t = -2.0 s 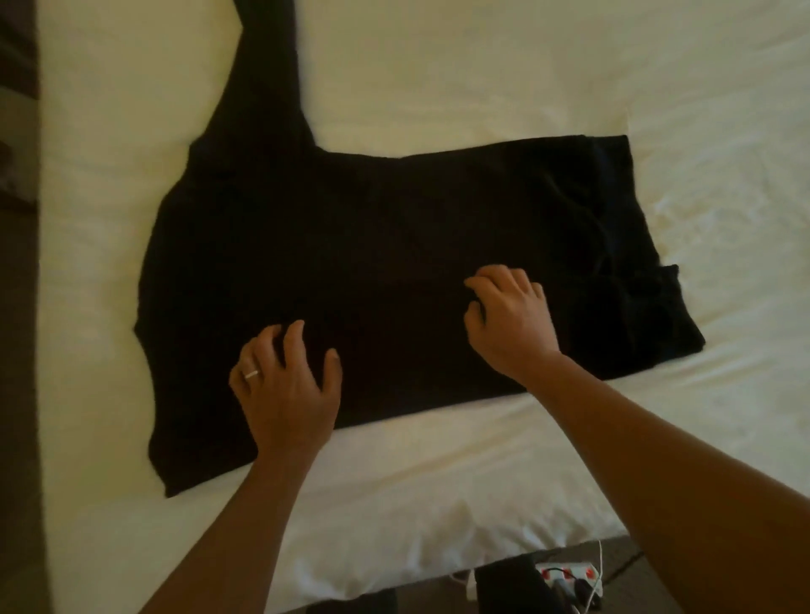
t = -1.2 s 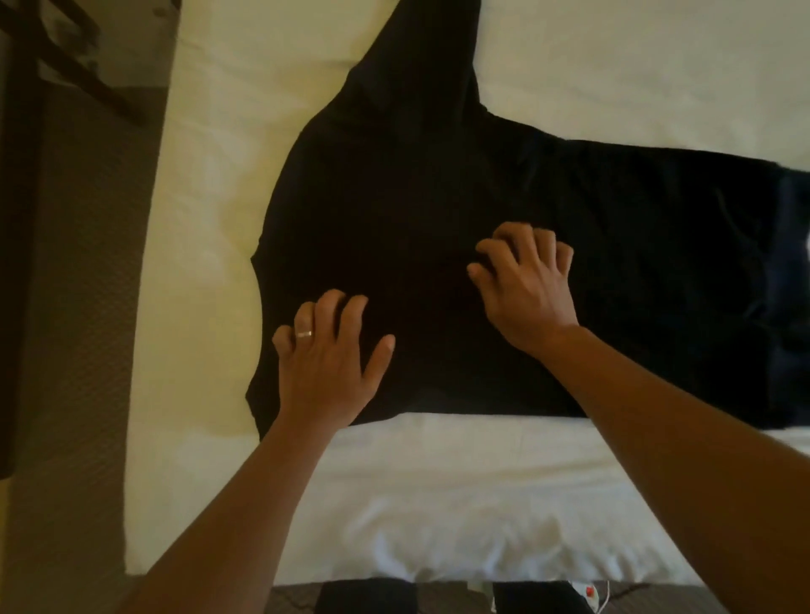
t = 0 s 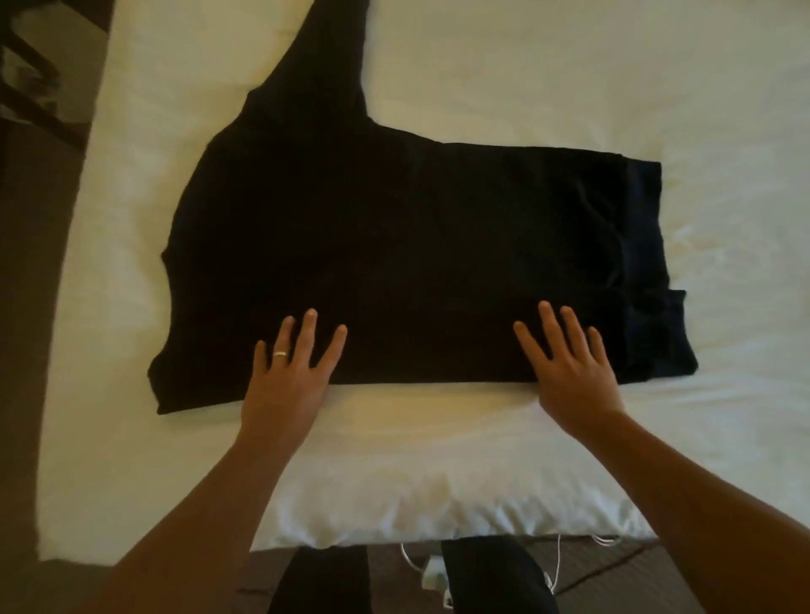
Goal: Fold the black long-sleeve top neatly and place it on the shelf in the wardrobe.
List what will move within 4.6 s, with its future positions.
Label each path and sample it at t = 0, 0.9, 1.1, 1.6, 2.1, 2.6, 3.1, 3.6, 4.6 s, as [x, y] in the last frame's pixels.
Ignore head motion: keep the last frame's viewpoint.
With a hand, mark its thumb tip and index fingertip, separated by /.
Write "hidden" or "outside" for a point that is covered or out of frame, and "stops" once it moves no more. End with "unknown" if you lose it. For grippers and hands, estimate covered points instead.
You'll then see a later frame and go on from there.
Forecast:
black long-sleeve top: [405, 260] [405, 260] [405, 260] [430, 293] [429, 293] [424, 312] [411, 325] [416, 322] [403, 326]
left hand: [306, 392]/[331, 325] [363, 302]/[356, 293] [384, 239]/[385, 223] [389, 166]/[390, 153] [387, 167]/[377, 157] [358, 229]/[361, 218] [353, 302]/[358, 288] [423, 261]/[401, 269] [376, 325]/[373, 285]
right hand: [559, 394]/[532, 328] [604, 275]/[599, 276] [625, 231]/[629, 219] [655, 181]/[658, 190] [617, 206]/[615, 184] [651, 281]/[644, 255] [640, 308]/[632, 284] [608, 296]/[625, 275] [525, 269]/[548, 253]

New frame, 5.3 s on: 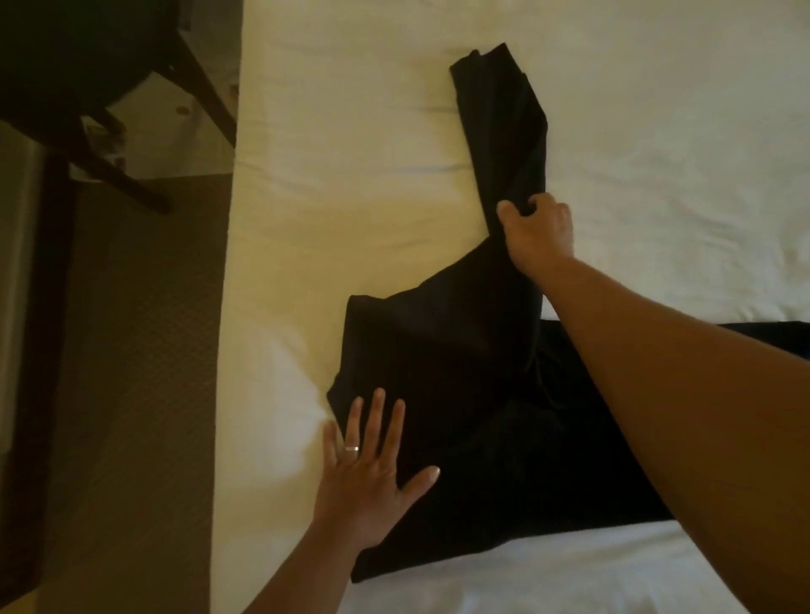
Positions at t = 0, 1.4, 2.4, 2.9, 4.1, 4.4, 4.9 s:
black long-sleeve top: [570, 424] [594, 461] [596, 513] [577, 484] [599, 524] [591, 518] [591, 513]
left hand: [434, 463]/[395, 397] [404, 548]/[377, 492] [382, 555]/[358, 494] [427, 577]/[410, 567] outside/[444, 609] outside outside
right hand: [504, 201]/[532, 195] [477, 431]/[486, 471] outside [461, 531]/[497, 523] outside/[518, 597] outside outside

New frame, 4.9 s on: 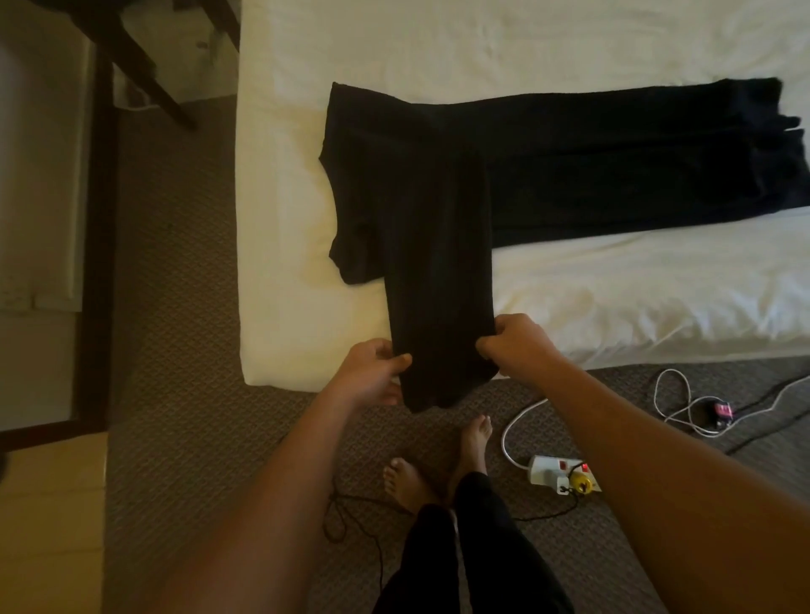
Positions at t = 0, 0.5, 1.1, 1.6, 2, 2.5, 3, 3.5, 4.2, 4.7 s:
black long-sleeve top: [519, 177] [511, 169] [501, 167] [492, 161] [477, 165] [470, 151] [484, 181] [492, 181] [527, 166] [539, 176]
left hand: [410, 354]/[409, 357] [396, 274]/[395, 286] [380, 172]/[371, 196] [377, 197]/[373, 207] [337, 135]/[325, 124] [320, 114]/[320, 123] [335, 106]/[324, 109] [374, 150]/[363, 113] [381, 279]/[363, 270] [468, 273]/[465, 278]
right hand: [481, 345]/[485, 350] [480, 263]/[487, 274] [475, 172]/[482, 188] [471, 164]/[487, 158] [350, 171]/[366, 152] [368, 149]/[363, 156] [433, 115]/[438, 107] [414, 166]/[432, 126] [489, 257]/[496, 225] [543, 247]/[547, 234]

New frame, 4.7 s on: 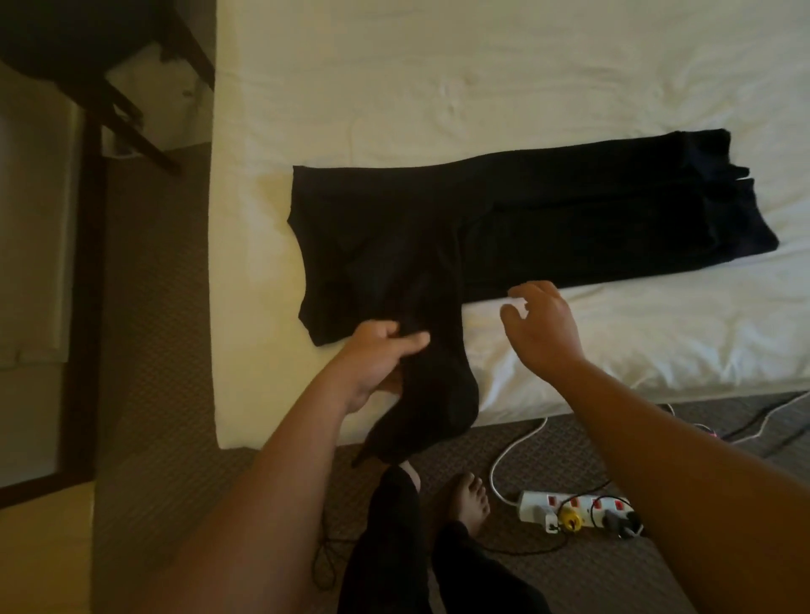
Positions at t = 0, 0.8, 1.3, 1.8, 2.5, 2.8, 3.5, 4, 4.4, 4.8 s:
black long-sleeve top: [500, 234] [505, 217] [504, 214] [515, 206] [521, 213] [521, 215] [504, 227] stops
left hand: [429, 337]/[429, 339] [383, 217]/[382, 236] [387, 211]/[385, 226] [416, 182]/[409, 196] [467, 198]/[439, 184] [502, 190]/[466, 170] [518, 200]/[486, 174] [516, 211]/[488, 176] [481, 194]/[452, 173] [378, 226]/[374, 195]
right hand: [506, 305]/[511, 289] [412, 320]/[440, 264] [458, 251]/[465, 256] [600, 140]/[584, 177] [618, 158]/[630, 146] [682, 134]/[689, 126] [722, 145]/[729, 138] [644, 171]/[658, 144] [637, 175]/[656, 141] [471, 214]/[476, 202]

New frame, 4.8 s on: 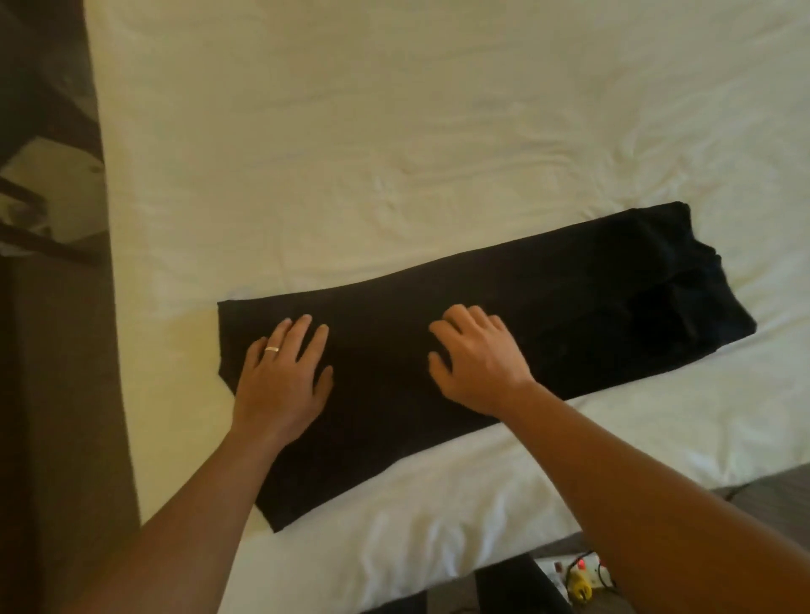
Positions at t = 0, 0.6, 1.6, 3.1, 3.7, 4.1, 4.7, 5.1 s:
black long-sleeve top: [468, 342] [468, 342] [468, 342] [427, 364] [361, 380] stops
left hand: [326, 371]/[317, 330] [271, 372]/[294, 332] [444, 343]/[410, 298] [488, 313]/[479, 309] [257, 404]/[270, 394] [247, 396]/[257, 401] [235, 323]/[232, 320] [343, 411]/[309, 371]
right hand: [430, 352]/[433, 329] [411, 393]/[401, 361] [629, 270]/[636, 250] [557, 277]/[543, 287] [372, 396]/[376, 338] [375, 370]/[384, 328] [414, 266]/[407, 267] [409, 400]/[403, 342]

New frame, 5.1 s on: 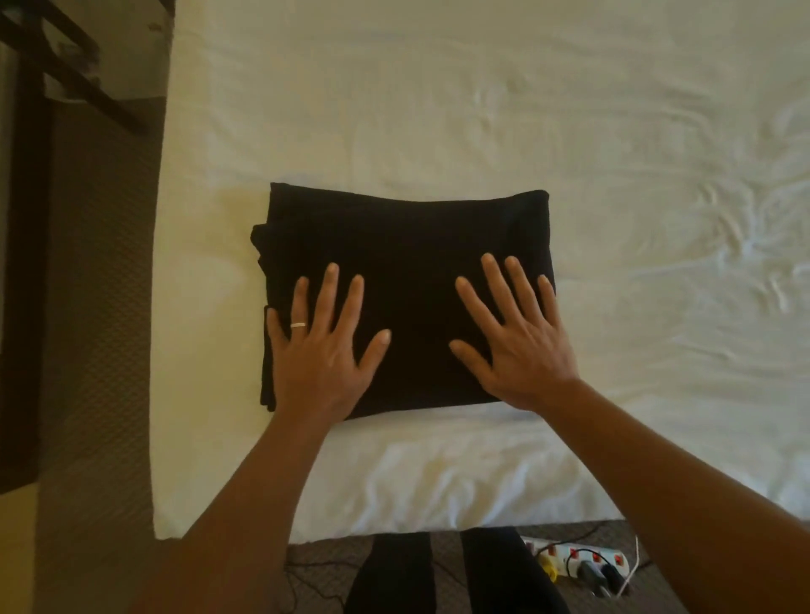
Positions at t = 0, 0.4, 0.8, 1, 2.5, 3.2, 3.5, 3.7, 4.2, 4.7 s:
black long-sleeve top: [411, 304] [418, 302] [415, 304] [416, 306] [401, 355] [408, 357] [373, 354] [273, 393] hidden hidden
left hand: [382, 331]/[354, 281] [384, 230]/[357, 194] [382, 225]/[346, 219] [380, 232]/[343, 224] [398, 357]/[362, 290] [329, 330]/[317, 343] [270, 335]/[277, 334] [84, 371]/[132, 338] unknown
right hand: [455, 338]/[464, 276] [479, 232]/[480, 189] [467, 220]/[481, 199] [478, 218]/[500, 204] [444, 357]/[453, 295] [510, 315]/[519, 317] [500, 311]/[520, 306] [462, 295]/[490, 294] unknown

